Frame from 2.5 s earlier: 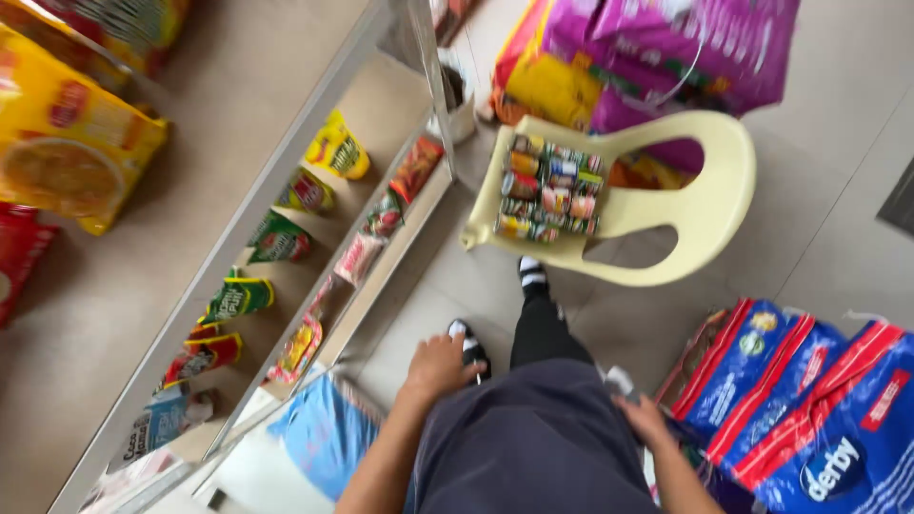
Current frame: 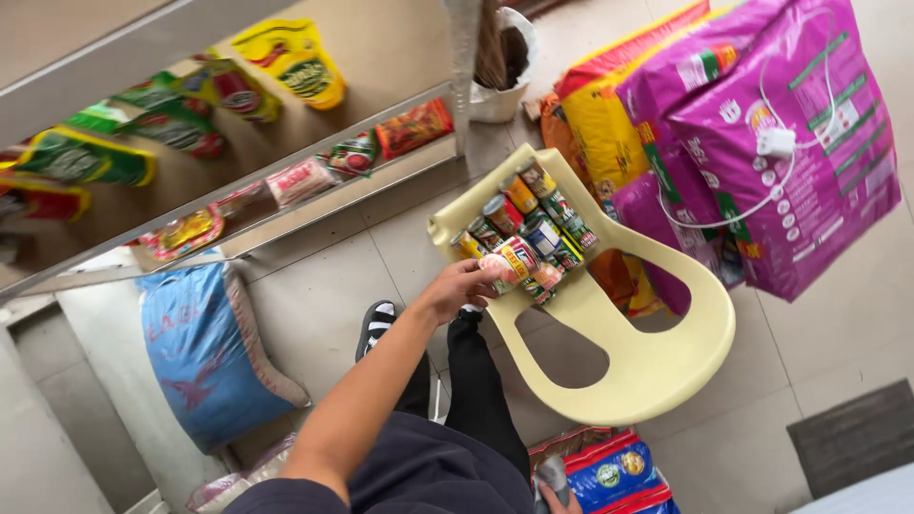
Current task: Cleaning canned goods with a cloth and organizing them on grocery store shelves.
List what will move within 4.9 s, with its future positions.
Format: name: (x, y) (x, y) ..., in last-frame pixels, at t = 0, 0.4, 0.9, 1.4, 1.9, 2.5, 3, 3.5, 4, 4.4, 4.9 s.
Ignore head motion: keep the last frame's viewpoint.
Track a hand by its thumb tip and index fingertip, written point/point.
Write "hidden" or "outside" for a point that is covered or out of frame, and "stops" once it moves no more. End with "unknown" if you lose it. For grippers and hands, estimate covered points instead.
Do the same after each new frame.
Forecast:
red beef loaf can: (508, 263) (317, 423) hidden hidden hidden outside hidden hidden hidden hidden hidden
grey cleaning cloth: (554, 480) (515, 422) outside outside outside outside outside outside outside (350, 492) outside
left hand: (494, 271)/(499, 269) (355, 452)/(396, 358) (39, 456)/(126, 403) outside outside outside/(34, 472) (159, 457)/(223, 405) (308, 385)/(359, 347) (342, 350)/(402, 335) (336, 376)/(392, 355) (232, 429)/(304, 383)
right hand: (537, 493)/(544, 480) (509, 414)/(520, 395) outside outside outside outside outside outside outside/(294, 501) (319, 487)/(353, 380) outside

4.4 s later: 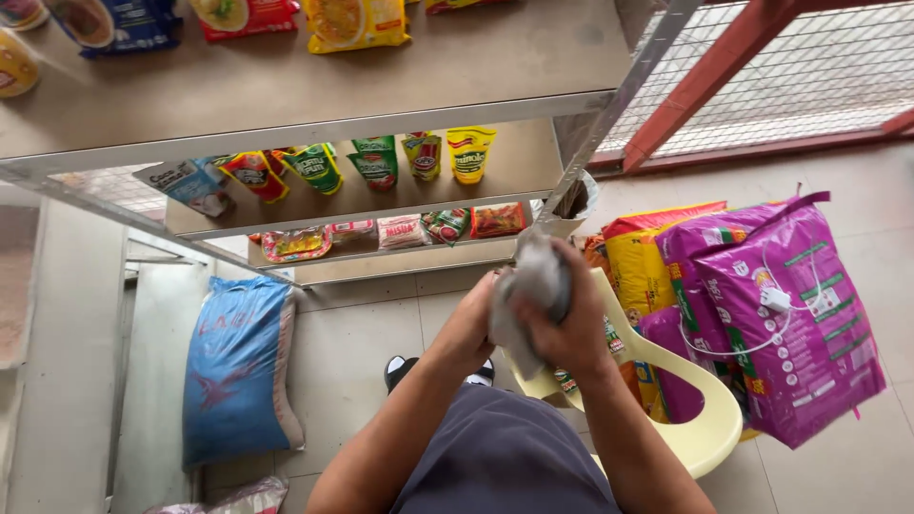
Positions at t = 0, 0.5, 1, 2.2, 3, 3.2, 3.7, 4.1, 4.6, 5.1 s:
red beef loaf can: hidden hidden hidden (360, 337) (415, 346) (420, 332) (431, 299) (440, 274) (441, 278) (405, 266)
grey cleaning cloth: (528, 297) (454, 310) (389, 311) (358, 327) (465, 339) (403, 311) (446, 284) (460, 271) (472, 246) (468, 230)
left hand: (496, 272)/(524, 275) (452, 267)/(484, 265) (411, 258)/(451, 262) (356, 284)/(403, 306) (418, 307)/(455, 297) (425, 266)/(468, 291) (448, 258)/(481, 257) (425, 250)/(458, 235) (417, 246)/(459, 247) (393, 232)/(409, 216)
right hand: (523, 280)/(546, 240) (454, 310)/(490, 232) (383, 338)/(409, 253) (366, 333)/(405, 287) (444, 326)/(497, 295) (382, 339)/(451, 280) (425, 334)/(460, 242) (437, 331)/(458, 212) (453, 252)/(466, 207) (443, 254)/(463, 213)

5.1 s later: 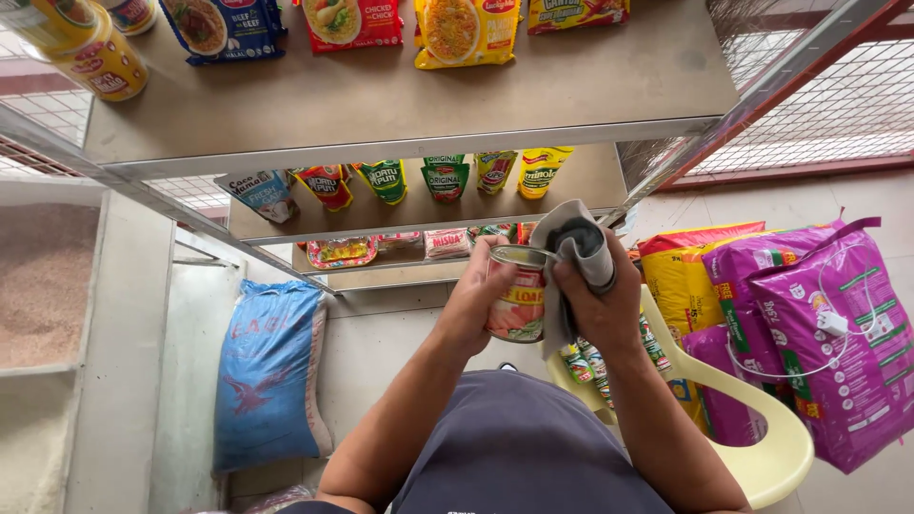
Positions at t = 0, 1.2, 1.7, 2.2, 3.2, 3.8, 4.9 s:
red beef loaf can: (516, 294) (377, 307) (386, 328) (465, 332) (574, 342) (554, 321) (472, 300)
grey cleaning cloth: (574, 260) (385, 364) (388, 384) (477, 428) (637, 420) (620, 337) (505, 300)
left hand: (508, 261)/(517, 244) (389, 359)/(388, 270) (395, 382)/(402, 291) (464, 382)/(472, 293) (567, 376)/(590, 308) (573, 357)/(554, 281) (484, 344)/(481, 255)
right hand: (549, 282)/(566, 242) (363, 378)/(385, 321) (353, 396)/(391, 346) (480, 468)/(473, 366) (621, 418)/(605, 373) (629, 363)/(596, 307) (496, 314)/(496, 262)

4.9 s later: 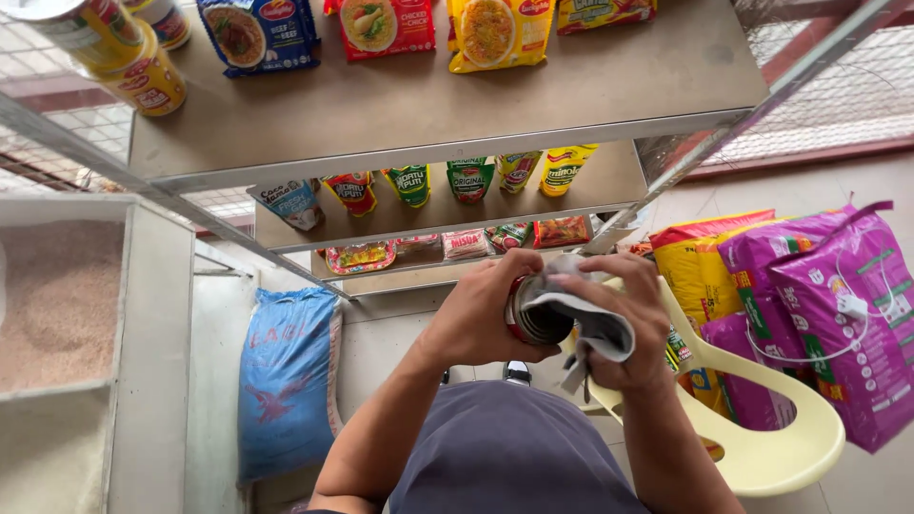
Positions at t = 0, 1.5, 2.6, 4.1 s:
red beef loaf can: (534, 313) (468, 314) (515, 278) (629, 247)
grey cleaning cloth: (581, 314) (501, 349) (590, 346) (702, 268)
left hand: (549, 356)/(541, 266) (476, 362)/(481, 275) (496, 235)/(535, 253) (622, 224)/(638, 221)
right hand: (573, 329)/(569, 275) (474, 346)/(501, 318) (513, 362)/(564, 307) (665, 282)/(701, 227)

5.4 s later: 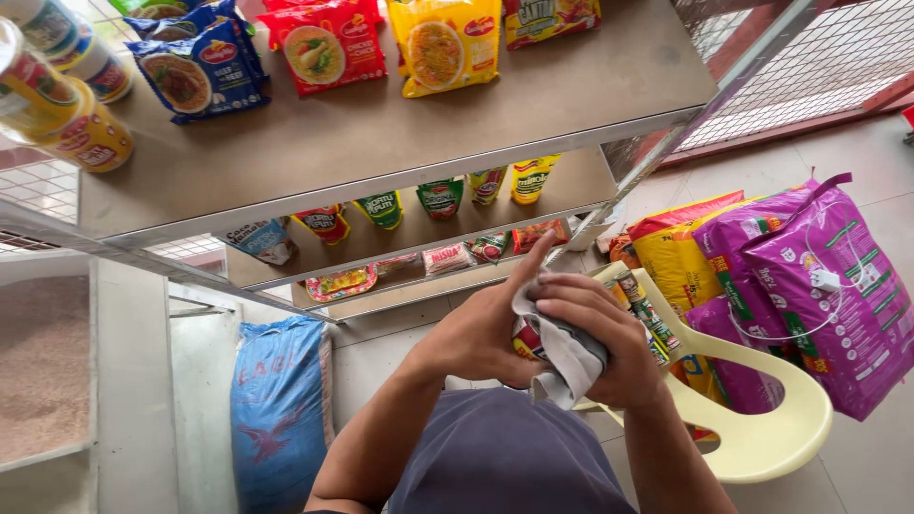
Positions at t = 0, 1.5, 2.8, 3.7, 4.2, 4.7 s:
red beef loaf can: (528, 336) (520, 377) outside (376, 475) (586, 389) outside
grey cleaning cloth: (563, 347) (551, 402) outside (392, 458) (636, 406) outside
left hand: (542, 368)/(546, 227) (536, 360)/(539, 317) outside (374, 467)/(310, 406) (613, 374)/(620, 310) outside
right hand: (536, 357)/(545, 304) (490, 427)/(561, 352) outside (403, 477)/(345, 449) (596, 413)/(631, 353) outside

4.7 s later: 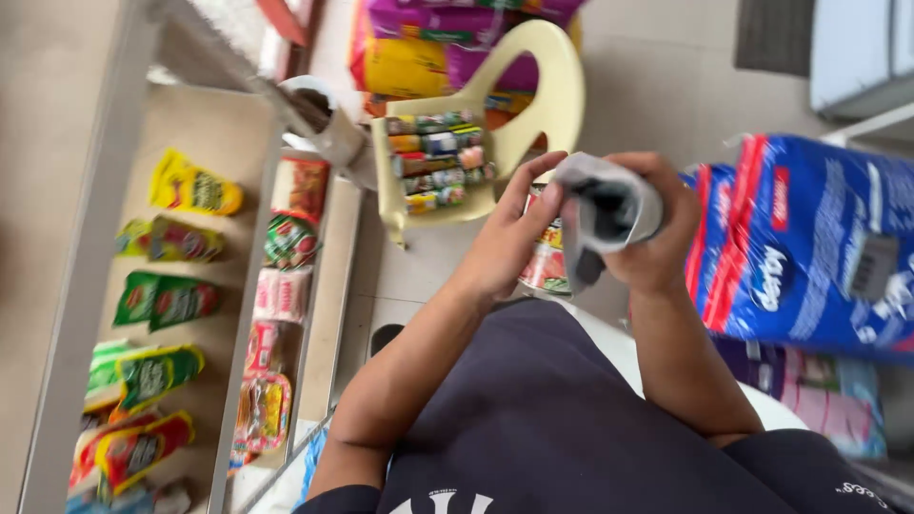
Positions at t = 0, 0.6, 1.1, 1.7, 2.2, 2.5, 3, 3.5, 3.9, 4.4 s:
red beef loaf can: (546, 250) (645, 288) (620, 309) (589, 327) (583, 318) (600, 294) (627, 241) (611, 213) (571, 210) (418, 235)
grey cleaning cloth: (603, 211) (727, 290) (683, 318) (652, 332) (652, 329) (659, 300) (702, 245) (682, 198) (614, 151) (456, 237)
left hand: (556, 187)/(570, 158) (682, 223)/(686, 220) (664, 258)/(666, 258) (638, 281)/(641, 269) (637, 269)/(631, 250) (651, 248)/(648, 213) (671, 188)/(665, 168) (615, 145)/(627, 133) (559, 155)/(557, 132) (357, 217)/(397, 191)
right hand: (562, 226)/(599, 180) (702, 261)/(747, 260) (660, 304)/(704, 285) (636, 320)/(680, 301) (633, 301)/(673, 296) (632, 302)/(679, 260) (664, 236)/(707, 205) (653, 191)/(686, 147) (588, 149)/(604, 119) (461, 259)/(436, 194)

